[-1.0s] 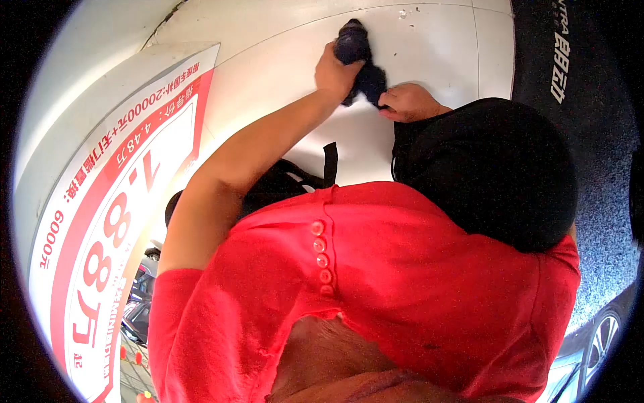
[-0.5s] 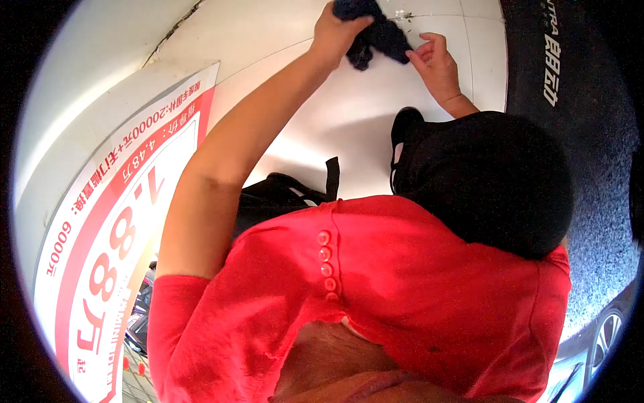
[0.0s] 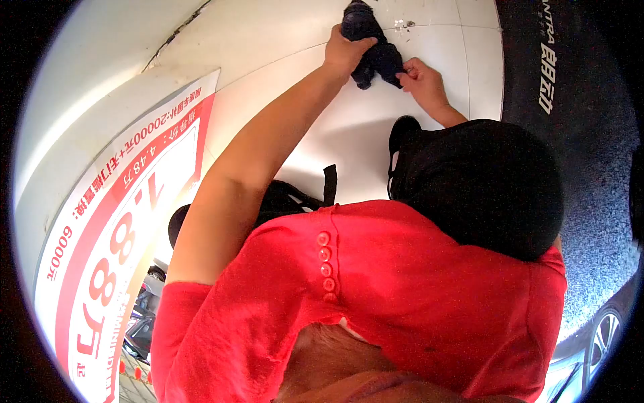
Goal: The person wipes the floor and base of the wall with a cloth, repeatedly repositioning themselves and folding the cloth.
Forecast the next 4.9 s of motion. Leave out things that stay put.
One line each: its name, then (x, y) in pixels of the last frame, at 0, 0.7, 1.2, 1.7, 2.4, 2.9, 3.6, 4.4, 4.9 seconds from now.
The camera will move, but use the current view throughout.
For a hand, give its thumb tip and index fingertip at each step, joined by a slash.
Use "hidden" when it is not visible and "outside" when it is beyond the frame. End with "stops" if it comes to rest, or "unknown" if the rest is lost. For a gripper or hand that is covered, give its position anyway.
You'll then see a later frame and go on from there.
dark navy cloth: (370, 46) (380, 20) (373, 17) (345, 21) (285, 85) (237, 125) (220, 156) (200, 161) (198, 206)
left hand: (376, 41)/(350, 29) (372, 14)/outside (359, 6)/outside outside/(343, 2) (277, 76)/(292, 64) (228, 117)/(238, 103) (203, 159)/(214, 134) (184, 160)/(201, 138) (171, 208)/(207, 176)
right hand: (399, 75)/(403, 66) (402, 32)/(412, 21) (398, 17)/(399, 11) (362, 1)/outside (333, 48)/(322, 42) (350, 70)/(329, 50) (348, 77)/(325, 59) (297, 94)/(257, 74) (296, 239)/(273, 217)

